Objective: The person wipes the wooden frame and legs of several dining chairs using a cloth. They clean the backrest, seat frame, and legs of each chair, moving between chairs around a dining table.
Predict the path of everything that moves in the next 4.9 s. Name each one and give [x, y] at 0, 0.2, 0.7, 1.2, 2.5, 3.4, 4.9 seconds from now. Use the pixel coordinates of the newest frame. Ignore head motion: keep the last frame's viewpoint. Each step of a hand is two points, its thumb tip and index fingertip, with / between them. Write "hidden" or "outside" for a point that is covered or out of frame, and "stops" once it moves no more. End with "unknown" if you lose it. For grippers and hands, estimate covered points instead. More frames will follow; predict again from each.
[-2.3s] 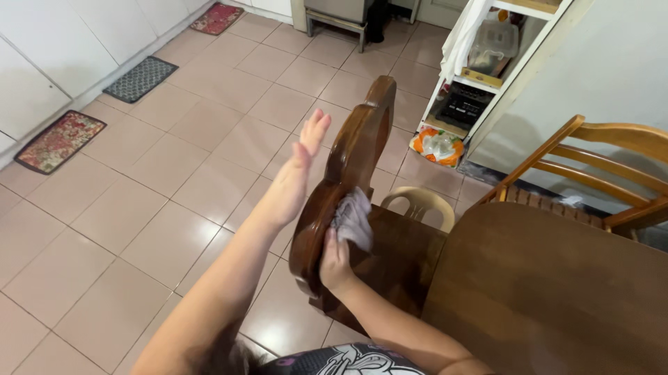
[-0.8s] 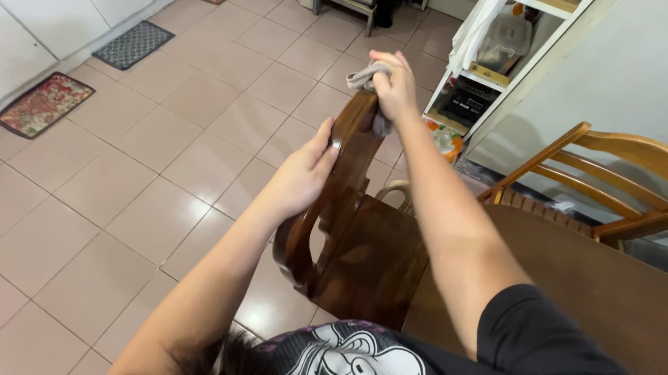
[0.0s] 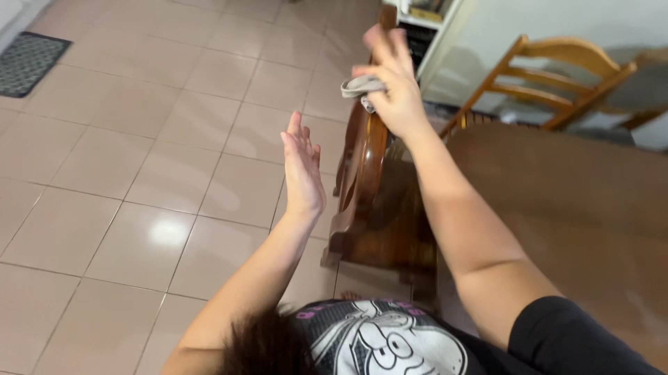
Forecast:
grey cloth: [364, 90] [420, 122] [423, 148] [389, 213] [430, 119] [441, 73] [492, 185]
left hand: [283, 134]/[295, 113] [321, 124]/[338, 107] [394, 152]/[386, 125] [396, 172]/[398, 150] [437, 144]/[423, 127] [428, 185]/[408, 160] [306, 170]/[303, 151]
right hand: [376, 89]/[361, 69] [415, 147]/[405, 131] [417, 173]/[403, 160] [402, 211]/[392, 200] [430, 138]/[443, 109] [448, 90]/[456, 61] [501, 208]/[484, 196]

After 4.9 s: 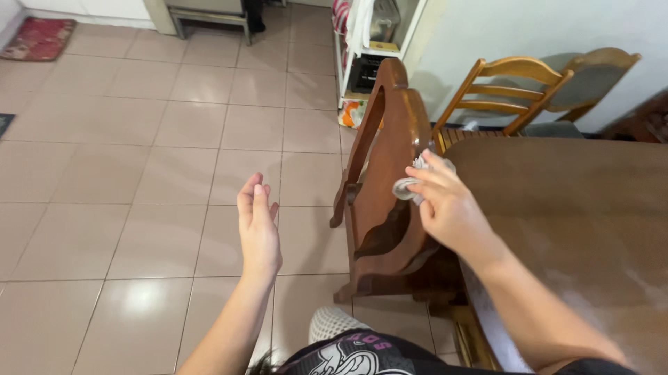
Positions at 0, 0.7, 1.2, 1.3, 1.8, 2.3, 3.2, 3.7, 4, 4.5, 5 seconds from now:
grey cloth: [415, 179] [480, 172] [511, 254] [524, 273] [496, 276] [439, 265] [468, 272] [467, 278] [498, 287] [493, 301] [471, 307]
left hand: [259, 191]/[259, 177] [292, 173]/[303, 167] [370, 193]/[378, 189] [403, 205]/[411, 197] [490, 194]/[494, 235] [509, 211]/[493, 246] [526, 229]/[529, 258] [537, 239]/[539, 267] [541, 247]/[543, 276] [523, 272]/[540, 278] [495, 266]/[508, 286]
right hand: [427, 197]/[410, 189] [411, 171]/[416, 147] [504, 278]/[515, 244] [504, 300]/[532, 281] [486, 287]/[518, 276] [421, 265]/[437, 258] [450, 272]/[478, 283] [451, 278]/[481, 280] [480, 290]/[510, 297] [486, 308]/[525, 323] [469, 311]/[483, 309]

